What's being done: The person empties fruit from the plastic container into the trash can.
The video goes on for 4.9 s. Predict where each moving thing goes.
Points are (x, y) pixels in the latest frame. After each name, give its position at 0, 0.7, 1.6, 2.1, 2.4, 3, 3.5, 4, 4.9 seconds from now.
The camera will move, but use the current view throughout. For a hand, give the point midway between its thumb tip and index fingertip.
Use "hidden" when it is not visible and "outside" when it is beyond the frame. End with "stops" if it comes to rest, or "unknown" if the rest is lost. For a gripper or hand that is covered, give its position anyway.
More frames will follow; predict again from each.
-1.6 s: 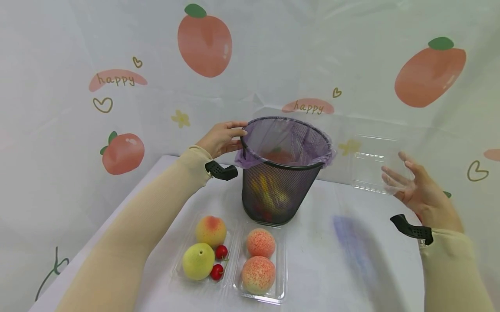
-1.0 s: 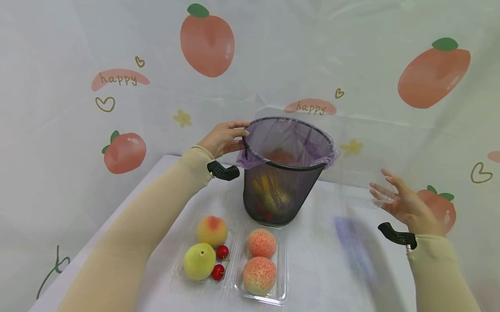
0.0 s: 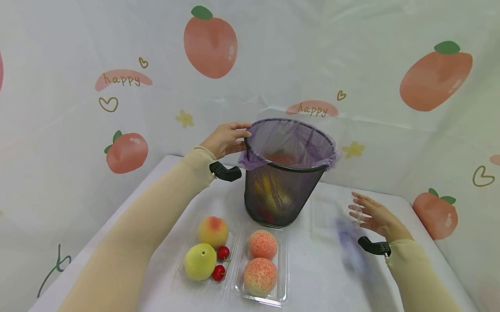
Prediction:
right hand: (354, 197) (350, 199) (352, 204) (351, 208) (352, 209) (353, 209) (354, 209) (357, 209) (374, 202)

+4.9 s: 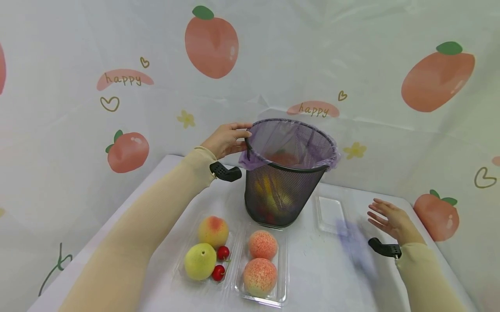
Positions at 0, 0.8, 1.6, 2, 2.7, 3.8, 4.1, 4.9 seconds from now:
right hand: (374, 203) (363, 198) (307, 230) (290, 245) (283, 250) (280, 247) stops

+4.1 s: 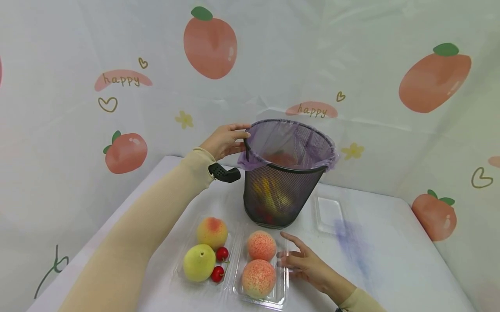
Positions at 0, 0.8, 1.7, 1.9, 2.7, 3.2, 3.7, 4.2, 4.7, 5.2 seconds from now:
clear plastic container: (263, 267) (264, 266) (264, 266) (264, 266) (265, 266) (273, 265) (285, 263) (297, 262) (313, 254) (332, 244)
speckled pink peach: (262, 246) (260, 245) (261, 246) (261, 246) (261, 246) (267, 244) (277, 243) (290, 240) (305, 232) (323, 224)
speckled pink peach: (259, 278) (258, 279) (257, 279) (257, 279) (258, 279) (265, 278) (277, 277) (290, 276) (307, 267) (328, 258)
right hand: (280, 247) (282, 245) (284, 244) (283, 244) (283, 244) (290, 242) (301, 240) (316, 240) (333, 233) (352, 227)

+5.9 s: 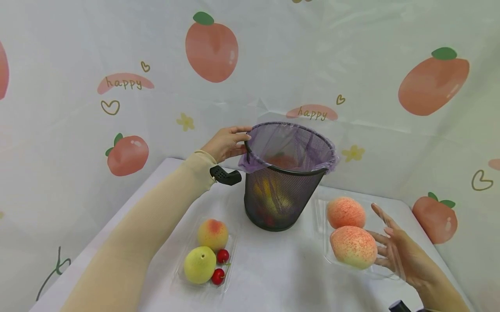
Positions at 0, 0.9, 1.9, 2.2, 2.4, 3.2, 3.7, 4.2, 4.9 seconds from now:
clear plastic container: (359, 237) (377, 227) (383, 198) (383, 190) (381, 185) (375, 164) (370, 157) (363, 141) (347, 134)
speckled pink peach: (346, 214) (360, 202) (368, 174) (368, 166) (368, 162) (365, 143) (361, 136) (356, 122) (344, 115)
speckled pink peach: (353, 247) (369, 234) (375, 203) (374, 195) (374, 190) (366, 167) (361, 160) (354, 144) (339, 136)
right hand: (379, 218) (394, 206) (404, 180) (406, 173) (405, 168) (402, 148) (396, 139) (391, 125) (376, 116)

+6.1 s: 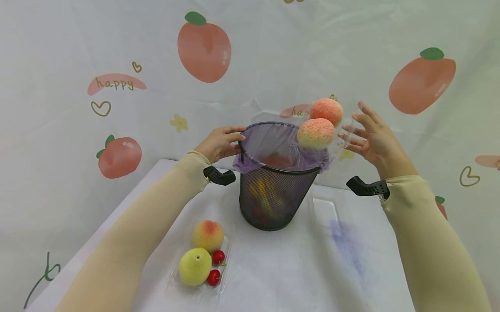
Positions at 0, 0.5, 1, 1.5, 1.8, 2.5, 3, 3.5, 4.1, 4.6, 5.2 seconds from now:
clear plastic container: (325, 132) (320, 131) (317, 131) (314, 129) (313, 129) (307, 130) (304, 129) (302, 129) stops
speckled pink peach: (327, 112) (321, 113) (318, 112) (315, 111) (313, 111) (307, 114) (303, 115) stops
speckled pink peach: (316, 134) (310, 135) (307, 136) (304, 135) (303, 136) (299, 139) (298, 140) stops
right hand: (355, 105) (349, 103) (343, 101) (338, 99) (335, 98) (326, 99) (322, 100) (318, 100) (314, 99) stops

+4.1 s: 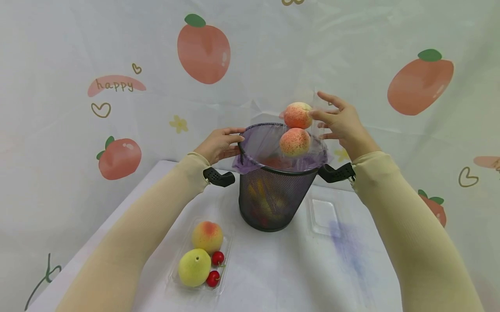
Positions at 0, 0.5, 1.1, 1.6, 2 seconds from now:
speckled pink peach: (298, 116) (298, 117) (299, 118) (298, 118) (285, 151)

